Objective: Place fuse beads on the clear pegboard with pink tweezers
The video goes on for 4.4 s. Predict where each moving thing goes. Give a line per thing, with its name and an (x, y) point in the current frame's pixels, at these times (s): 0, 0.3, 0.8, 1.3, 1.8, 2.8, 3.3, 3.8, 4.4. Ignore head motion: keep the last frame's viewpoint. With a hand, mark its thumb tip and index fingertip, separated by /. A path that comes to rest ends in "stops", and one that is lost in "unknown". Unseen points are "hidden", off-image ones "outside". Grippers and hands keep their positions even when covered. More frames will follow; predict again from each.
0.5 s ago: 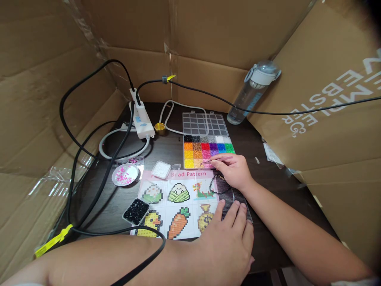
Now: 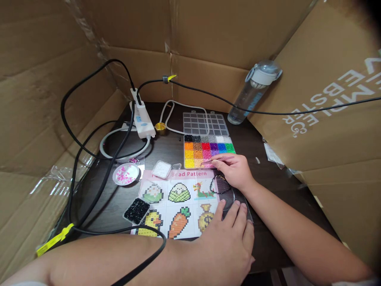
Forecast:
pink tweezers: (217, 160) (217, 160) (218, 160) (218, 160) (226, 156) (245, 179) (246, 179) (248, 177) (238, 151)
right hand: (212, 160)/(209, 162) (212, 160)/(209, 163) (213, 160)/(210, 162) (212, 160)/(209, 163) (220, 155)/(216, 156) (242, 177)/(238, 178) (241, 177)/(237, 177) (243, 176)/(240, 178) (231, 151)/(228, 151)

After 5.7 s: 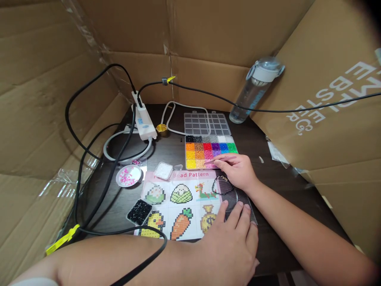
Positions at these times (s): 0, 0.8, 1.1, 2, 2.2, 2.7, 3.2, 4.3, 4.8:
pink tweezers: (220, 160) (220, 160) (220, 160) (251, 178) stops
right hand: (215, 160)/(212, 163) (216, 160)/(213, 162) (215, 160)/(212, 163) (245, 176)/(241, 177) (244, 175)/(241, 177) (244, 176)/(240, 178) (244, 176)/(240, 177) (249, 176)/(246, 178) (248, 176)/(245, 179)

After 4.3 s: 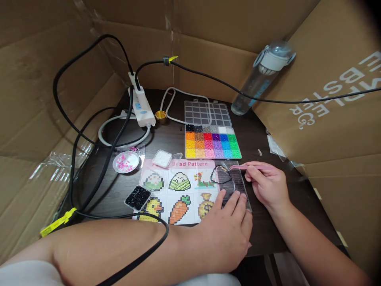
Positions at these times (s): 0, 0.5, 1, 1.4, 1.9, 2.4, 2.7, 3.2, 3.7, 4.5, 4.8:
pink tweezers: (250, 168) (250, 167) (250, 168) (251, 165) (227, 142) (220, 148) (219, 149) (218, 150) (218, 149) (251, 158) (251, 163)
right hand: (247, 167)/(244, 168) (246, 167)/(242, 170) (246, 168)/(244, 169) (248, 164)/(247, 163) (219, 142)/(217, 146) (214, 147)/(211, 149) (214, 149)/(211, 152) (213, 149)/(211, 152) (214, 149)/(213, 154) (246, 157)/(243, 158) (247, 161)/(245, 167)

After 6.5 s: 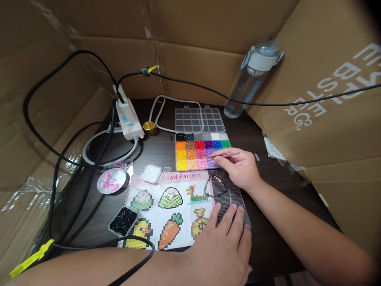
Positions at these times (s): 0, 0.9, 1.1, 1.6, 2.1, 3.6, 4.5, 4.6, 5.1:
pink tweezers: (221, 156) (208, 161) (208, 162) (210, 161) (253, 174) (243, 177) (259, 167) (260, 167) (256, 166)
right hand: (213, 157)/(211, 156) (203, 162)/(201, 163) (203, 162)/(200, 163) (205, 160)/(204, 161) (244, 174)/(240, 174) (238, 176)/(236, 178) (259, 163)/(254, 160) stops

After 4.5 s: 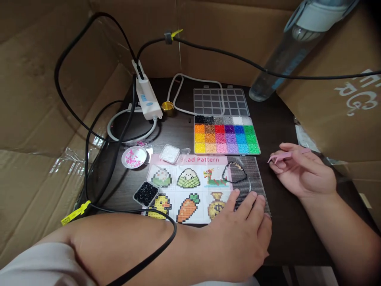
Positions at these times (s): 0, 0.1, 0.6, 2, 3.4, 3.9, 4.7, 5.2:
pink tweezers: (289, 155) (290, 155) (285, 152) (288, 153) (294, 132) (278, 125) (269, 130) (269, 131)
left hand: (273, 252)/(269, 215) (273, 252)/(269, 215) (272, 252)/(269, 215) (274, 251)/(269, 214) (268, 248)/(266, 211) (264, 245)/(263, 211) (267, 247)/(265, 212) (269, 246)/(265, 210)
right hand: (290, 150)/(284, 146) (289, 150)/(284, 149) (289, 151)/(286, 149) (289, 154)/(288, 149) (284, 132)/(276, 133) (270, 122)/(267, 122) (262, 127)/(257, 127) (262, 127)/(257, 127)

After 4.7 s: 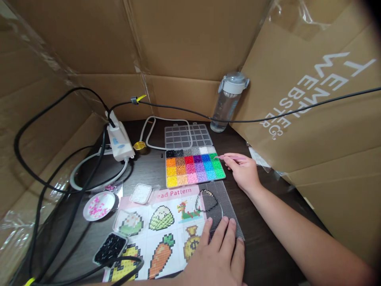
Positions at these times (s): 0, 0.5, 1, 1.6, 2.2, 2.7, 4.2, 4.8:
pink tweezers: (229, 158) (229, 159) (237, 157) (239, 193) (237, 195) hidden (237, 197) (235, 197)
right hand: (223, 156)/(221, 156) (223, 157)/(221, 156) (230, 156)/(230, 155) (234, 194)/(233, 191) (233, 195)/(232, 193) unknown

